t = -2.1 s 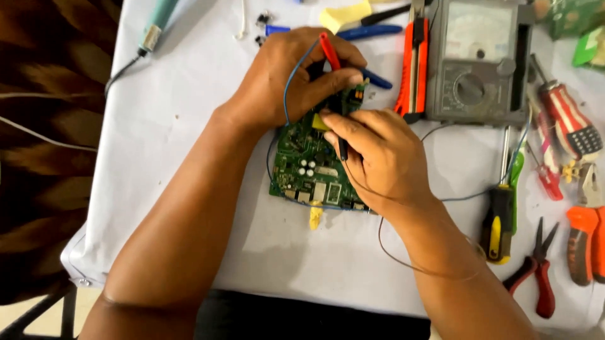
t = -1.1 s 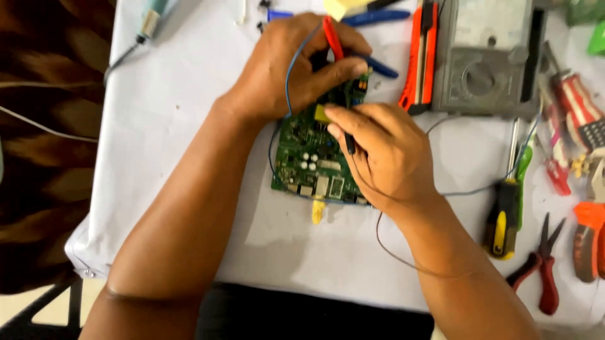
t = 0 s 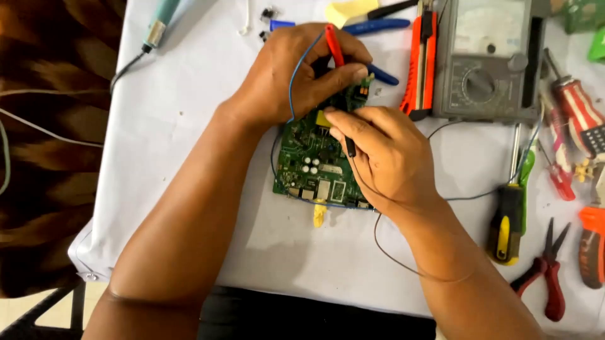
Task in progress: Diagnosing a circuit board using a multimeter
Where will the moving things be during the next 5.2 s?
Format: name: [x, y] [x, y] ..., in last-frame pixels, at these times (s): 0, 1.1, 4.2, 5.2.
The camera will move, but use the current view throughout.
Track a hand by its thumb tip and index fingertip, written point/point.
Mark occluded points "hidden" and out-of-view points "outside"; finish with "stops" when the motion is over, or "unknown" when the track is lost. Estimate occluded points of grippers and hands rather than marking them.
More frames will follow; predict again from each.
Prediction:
red multimeter probe: [336, 47] [333, 46] [328, 58] [320, 53]
black multimeter probe: [349, 141] [348, 147] hidden [406, 116]
left hand: [363, 68]/[362, 63] [362, 67]/[362, 53] [336, 86]/[334, 80] [351, 76]/[352, 64]

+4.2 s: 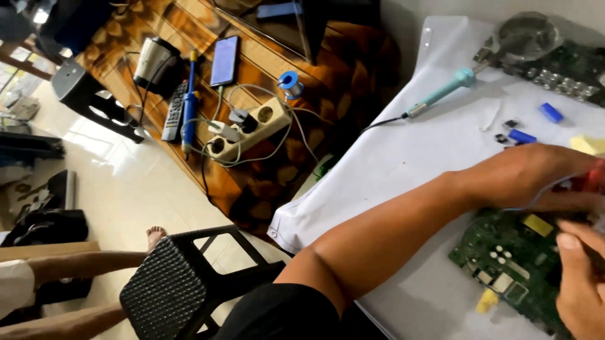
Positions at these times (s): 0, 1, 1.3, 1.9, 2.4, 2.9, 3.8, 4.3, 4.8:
left hand: [594, 203]/[587, 197] outside outside outside outside outside outside outside outside

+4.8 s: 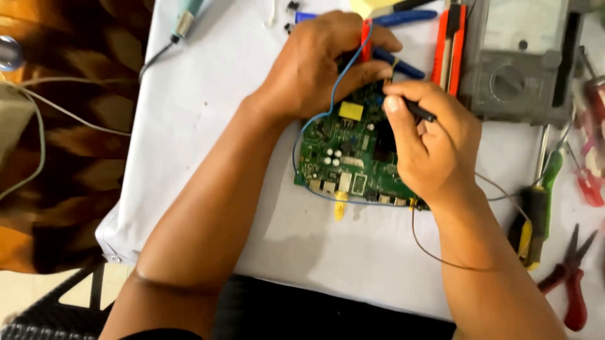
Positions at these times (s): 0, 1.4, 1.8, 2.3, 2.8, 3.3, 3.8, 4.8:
red multimeter probe: [366, 42] [360, 33] [330, 16] [339, 19] [308, 43] [309, 53] stops
black multimeter probe: [413, 108] [405, 112] [414, 119] [412, 117] [397, 129] [391, 130] [398, 128] [394, 124]
green circuit board with yellow transformer: [362, 141] [362, 141] [362, 141] [374, 140] [373, 133] stops
left hand: [391, 65]/[394, 46] [390, 57]/[388, 43] [362, 28]/[354, 25] [373, 35]/[379, 23] [336, 82]/[339, 64] [330, 99]/[326, 86] [330, 100]/[325, 86] [328, 97]/[329, 83]
right hand: [393, 97]/[387, 91] [387, 102]/[385, 93] [395, 108]/[385, 101] [390, 108]/[382, 100] [374, 124]/[368, 122] [367, 125]/[363, 121] [373, 124]/[369, 124] [374, 120]/[368, 118]

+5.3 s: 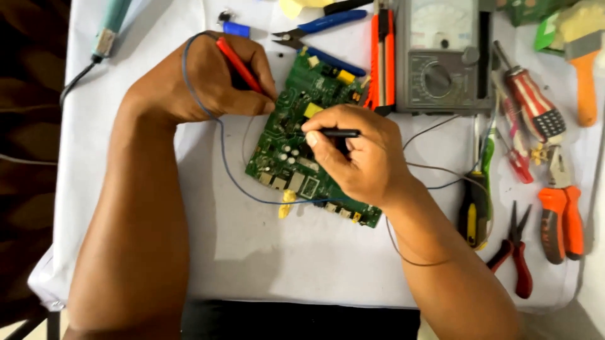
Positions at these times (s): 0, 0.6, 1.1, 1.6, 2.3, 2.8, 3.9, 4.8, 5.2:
red multimeter probe: [241, 67] [243, 65] [246, 67] [243, 64] [247, 66] [247, 67] [253, 68] [252, 73] [256, 77]
black multimeter probe: [334, 133] [337, 134] [348, 125] [339, 116] [336, 146] [331, 147] [331, 147] [335, 148] [336, 144]
right hand: [313, 132]/[308, 129] [315, 132]/[310, 131] [329, 120]/[321, 111] [310, 119]/[311, 104] [311, 139]/[307, 135] [306, 140]/[302, 136] [307, 138]/[304, 135] stops

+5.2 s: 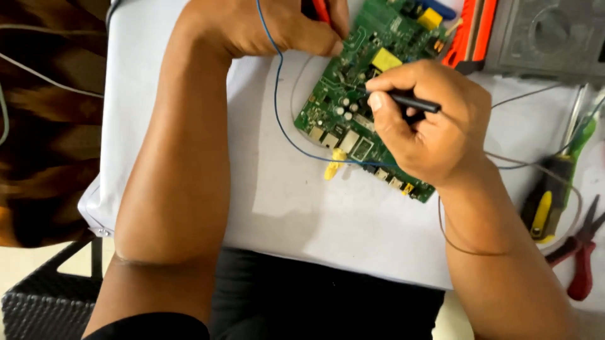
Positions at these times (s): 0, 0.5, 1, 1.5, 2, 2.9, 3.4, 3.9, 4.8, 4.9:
red multimeter probe: [321, 10] [320, 8] [318, 4] [320, 6] outside [362, 2] [375, 14] [377, 23] [369, 36] [368, 35]
black multimeter probe: [409, 101] [409, 104] [409, 102] [408, 97] [407, 104] [469, 56] [466, 64] [463, 66] [450, 73] [448, 75]
left hand: [337, 53]/[345, 39] [338, 55]/[345, 44] [335, 53]/[344, 42] [336, 51]/[344, 42] [335, 53]/[338, 35] [402, 30]/[396, 9] [410, 48]/[410, 25] [418, 51]/[414, 39] [410, 63]/[402, 51] [409, 62]/[400, 50]
right hand: [379, 92]/[374, 89] [379, 93]/[375, 90] [379, 91]/[373, 89] [379, 91]/[373, 87] [383, 93]/[377, 87] [452, 39]/[455, 9] [445, 45]/[445, 17] [436, 52]/[433, 32] [430, 61]/[420, 44] [428, 64]/[419, 43]

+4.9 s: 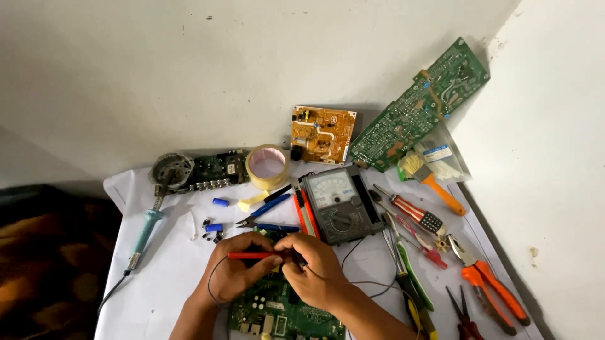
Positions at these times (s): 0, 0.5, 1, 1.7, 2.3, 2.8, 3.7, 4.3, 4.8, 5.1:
black multimeter probe: [298, 259] [297, 260] [296, 259] [304, 253] [311, 238] [314, 238] [312, 247] [309, 248] [310, 247] [307, 252]
left hand: [278, 259]/[272, 255] [278, 258]/[272, 254] [279, 259]/[271, 254] [278, 264]/[270, 255] [270, 270]/[271, 260] [273, 270]/[271, 261] [277, 264]/[272, 257] stops
right hand: [286, 257]/[275, 251] [285, 257]/[275, 250] [284, 257]/[276, 251] [293, 256]/[283, 244] [307, 247]/[295, 236] [309, 249]/[297, 237] [302, 250]/[292, 240] [301, 251]/[293, 242] [302, 249]/[292, 240] [298, 252]/[289, 242]

